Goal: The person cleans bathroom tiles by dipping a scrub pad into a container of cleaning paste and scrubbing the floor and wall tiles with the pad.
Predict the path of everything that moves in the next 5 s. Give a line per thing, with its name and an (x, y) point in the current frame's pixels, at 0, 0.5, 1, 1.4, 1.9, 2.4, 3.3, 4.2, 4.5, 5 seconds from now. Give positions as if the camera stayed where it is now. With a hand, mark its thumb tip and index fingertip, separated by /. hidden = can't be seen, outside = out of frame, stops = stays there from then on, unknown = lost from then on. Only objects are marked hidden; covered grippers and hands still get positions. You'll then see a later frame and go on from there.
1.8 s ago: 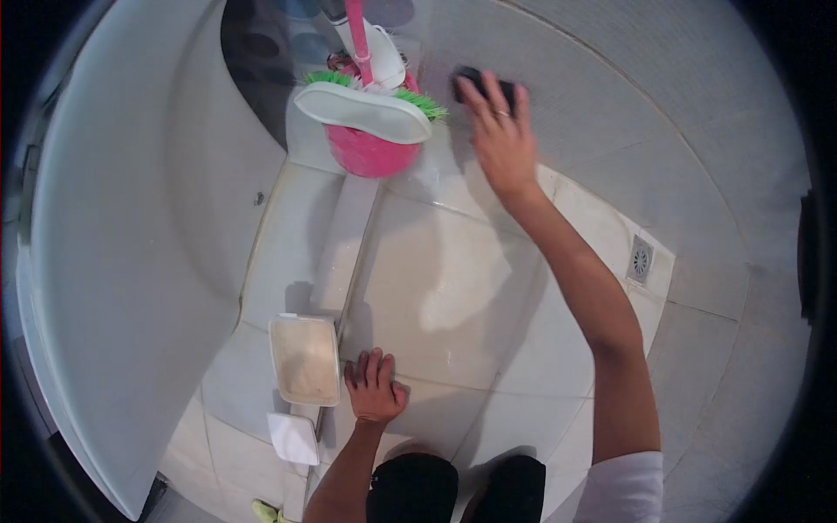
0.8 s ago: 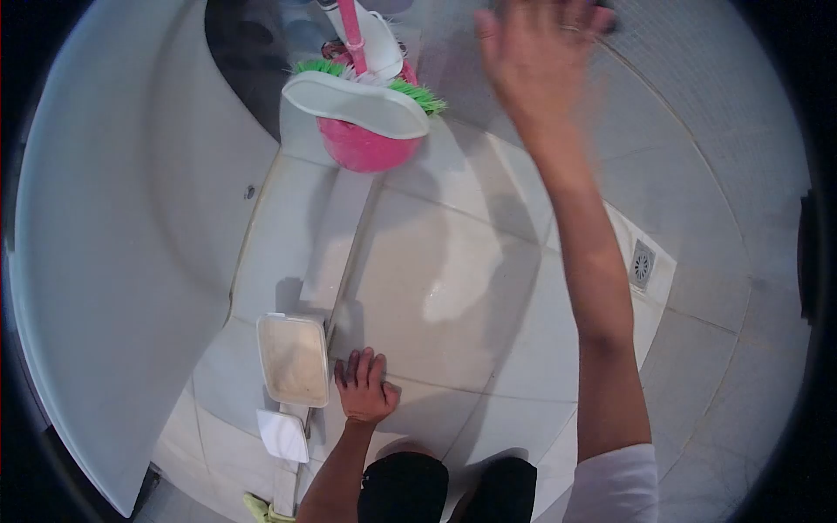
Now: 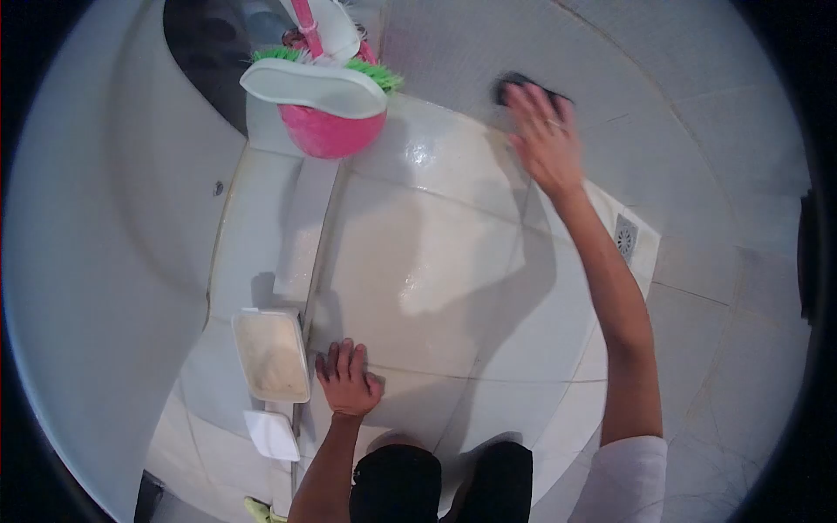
black scrub pad: (531, 95) (509, 125) (471, 95) (760, 96) (698, 46) (635, 51) (740, 96) hidden outside (722, 129)
right hand: (509, 140)/(511, 92) (491, 156)/(489, 122) (461, 130)/(454, 94) (697, 80)/(746, 70) (625, 52)/(676, 23) (570, 94)/(610, 33) (671, 75)/(726, 70) unknown

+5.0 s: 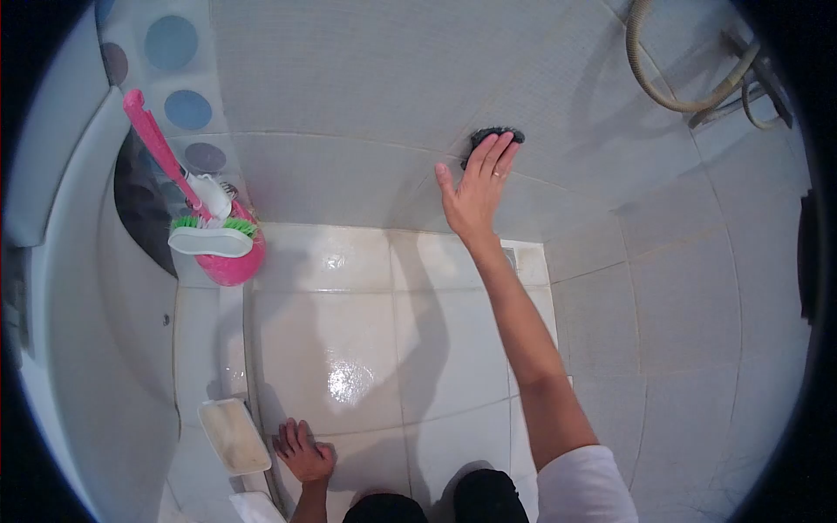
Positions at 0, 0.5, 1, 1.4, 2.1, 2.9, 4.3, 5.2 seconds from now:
black scrub pad: (492, 146) (530, 115) (490, 75) outside (617, 56) outside (347, 162) (393, 178)
right hand: (440, 159)/(500, 128) (469, 130)/(532, 101) (456, 135)/(473, 72) (439, 41)/outside (575, 68)/(598, 31) (461, 0)/outside (340, 208)/(321, 171) (375, 217)/(363, 179)

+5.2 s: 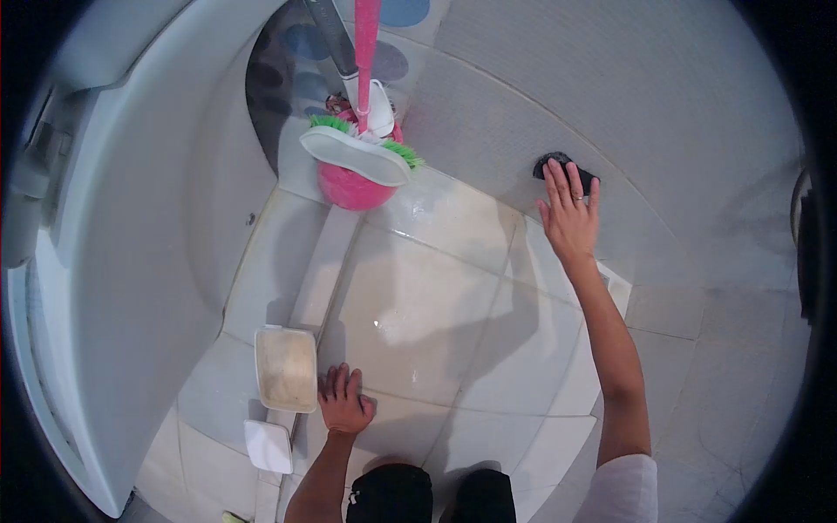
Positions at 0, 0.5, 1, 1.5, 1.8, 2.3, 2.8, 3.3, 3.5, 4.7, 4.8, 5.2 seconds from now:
black scrub pad: (565, 173) (555, 112) (445, 138) (597, 171) (464, 79) (597, 159) (622, 218) (578, 191) (596, 219) (420, 246) (502, 265) (547, 390)
right hand: (530, 201)/(538, 160) (526, 144)/(533, 101) (435, 173)/(421, 142) (552, 188)/(579, 154) (461, 119)/(451, 74) (563, 185)/(578, 147) (598, 234)/(598, 208) (575, 211)/(559, 186) (590, 243)/(575, 219) (418, 269)/(415, 246) (495, 283)/(496, 261) (531, 398)/(546, 385)

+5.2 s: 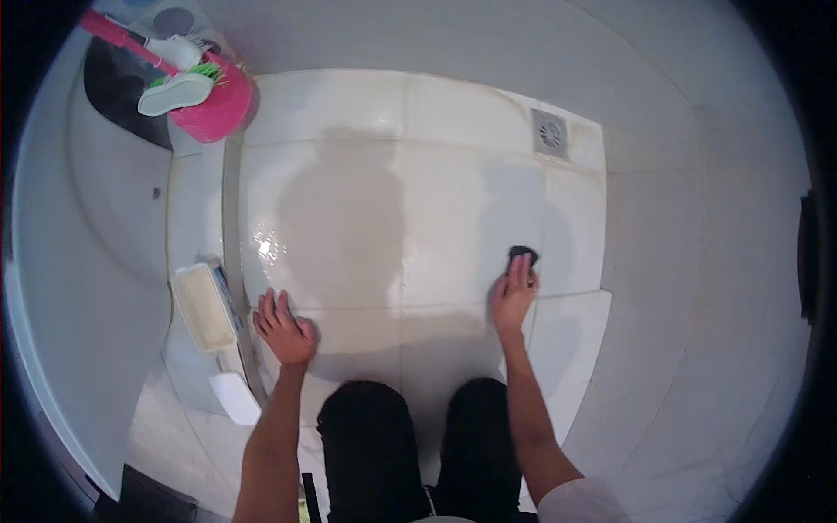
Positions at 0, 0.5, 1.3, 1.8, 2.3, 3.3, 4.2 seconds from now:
black scrub pad: (522, 264) (549, 448) (490, 282) (354, 293) (194, 334) (196, 331) (504, 285)
left hand: (298, 320)/(281, 293) (324, 314)/(307, 289) (302, 340)/(286, 319) (304, 343)/(284, 320) (314, 337)/(289, 318) (314, 341)/(291, 323) (324, 296)/(314, 271)
right hand: (505, 278)/(518, 258) (559, 457)/(554, 437) (487, 288)/(489, 274) (372, 279)/(344, 277) (215, 337)/(204, 327) (205, 335)/(189, 322) (503, 292)/(509, 275)

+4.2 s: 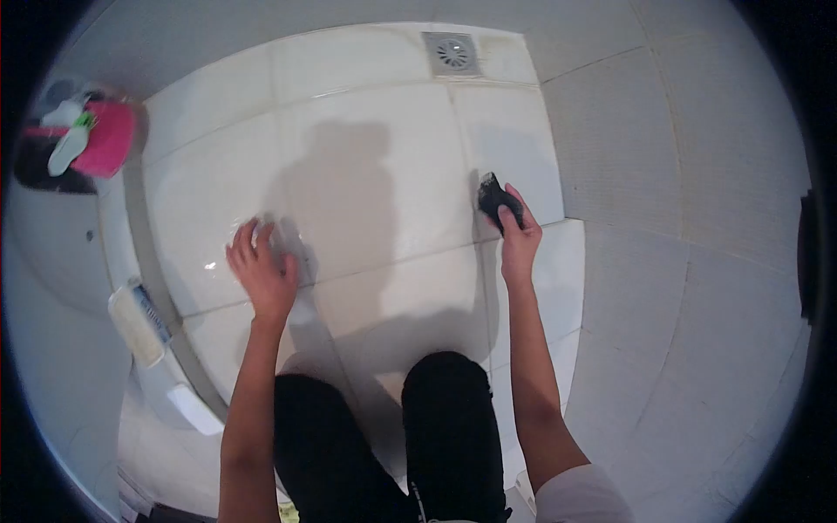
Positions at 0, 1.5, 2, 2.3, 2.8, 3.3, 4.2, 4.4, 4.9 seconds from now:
black scrub pad: (500, 203) (530, 74) (524, 72) (491, 67) (513, 40) (512, 36) (480, 222) (468, 123) (424, 196)
left hand: (283, 254)/(265, 225) (356, 168)/(332, 134) (353, 171)/(327, 137) (352, 172)/(329, 135) (354, 166)/(329, 134) (355, 167)/(328, 136) (349, 174)/(326, 136) (352, 174)/(329, 136) (219, 308)/(200, 283)
right hand: (500, 211)/(502, 190) (523, 88)/(525, 66) (501, 76)/(506, 56) (484, 85)/(477, 59) (499, 47)/(499, 27) (507, 44)/(506, 28) (444, 257)/(463, 215) (434, 141)/(455, 112) (398, 228)/(415, 184)

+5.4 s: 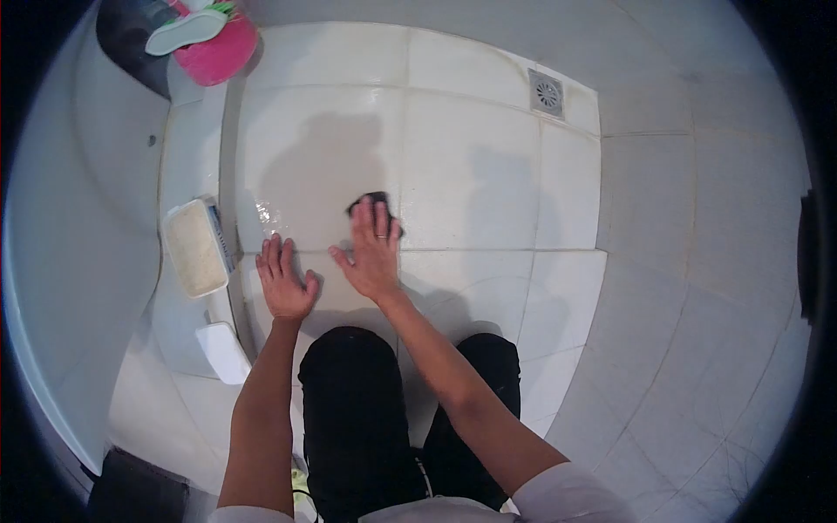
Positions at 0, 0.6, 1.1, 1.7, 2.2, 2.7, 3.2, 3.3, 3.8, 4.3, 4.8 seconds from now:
black scrub pad: (374, 216) (374, 207) (541, 227) (377, 124) (359, 128) (360, 128) (360, 128) (360, 128) (360, 128) (381, 228) (345, 215)
right hand: (349, 242)/(380, 201) (340, 240)/(356, 198) (520, 218)/(546, 220) (324, 143)/(336, 114) (317, 159)/(319, 135) (206, 311)/(209, 272) (294, 161)/(266, 173) (339, 140)/(305, 152) (357, 219)/(348, 198) (380, 249)/(370, 224) (351, 225)/(338, 208)

